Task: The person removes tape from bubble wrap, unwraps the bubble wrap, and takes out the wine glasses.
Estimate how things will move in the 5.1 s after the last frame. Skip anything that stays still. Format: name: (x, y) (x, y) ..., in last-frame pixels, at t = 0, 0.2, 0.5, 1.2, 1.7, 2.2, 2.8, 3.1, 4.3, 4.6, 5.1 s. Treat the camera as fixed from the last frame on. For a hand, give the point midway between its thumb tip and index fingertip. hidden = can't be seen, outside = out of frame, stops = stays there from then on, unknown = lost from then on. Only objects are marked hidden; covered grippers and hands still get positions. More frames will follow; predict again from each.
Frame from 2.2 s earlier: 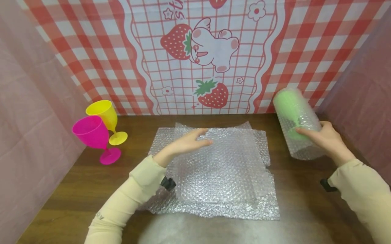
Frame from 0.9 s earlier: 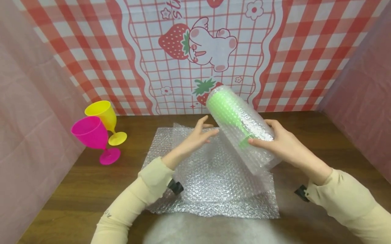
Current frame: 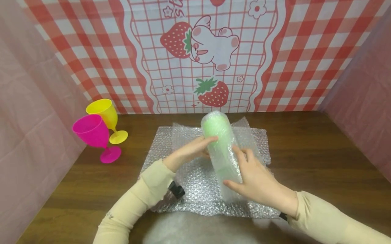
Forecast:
clear bubble wrap sheet: (224, 157) (225, 161) (221, 162) (220, 164) (220, 165) (219, 165) (222, 165) (221, 164) (222, 162) (222, 161) (224, 160)
left hand: (222, 136) (219, 137) (215, 127) (213, 127) (207, 131) (208, 129) (204, 127) (199, 127) (186, 134) (186, 134) (191, 129)
right hand: (232, 163) (228, 166) (220, 169) (224, 136) (218, 135) (220, 135) (225, 136) (227, 135) (246, 140) (248, 139) (252, 127)

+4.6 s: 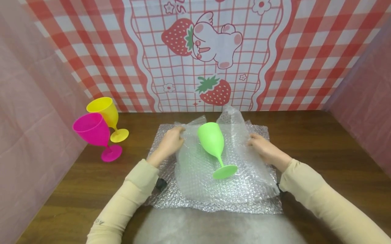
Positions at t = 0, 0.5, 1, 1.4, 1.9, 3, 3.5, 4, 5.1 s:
green plastic wine glass: (215, 148) (215, 148) (215, 148) (215, 148) (215, 148) (215, 148) (230, 145) (226, 146) (203, 118)
clear bubble wrap sheet: (224, 161) (226, 160) (229, 159) (229, 159) (230, 159) (229, 159) (233, 158) stops
left hand: (187, 134) (193, 128) (191, 129) (188, 132) (187, 135) (194, 122) (223, 126) (222, 131) (197, 106)
right hand: (250, 139) (255, 127) (259, 129) (263, 135) unknown

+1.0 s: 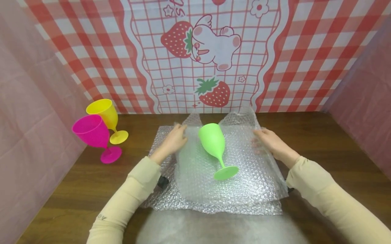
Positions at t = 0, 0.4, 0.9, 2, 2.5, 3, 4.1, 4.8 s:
green plastic wine glass: (216, 148) (216, 148) (216, 148) (216, 148) (229, 146) (225, 147) (202, 120) (153, 114)
left hand: (190, 131) (187, 134) (186, 137) (193, 123) (222, 127) (221, 132) (196, 107) (151, 105)

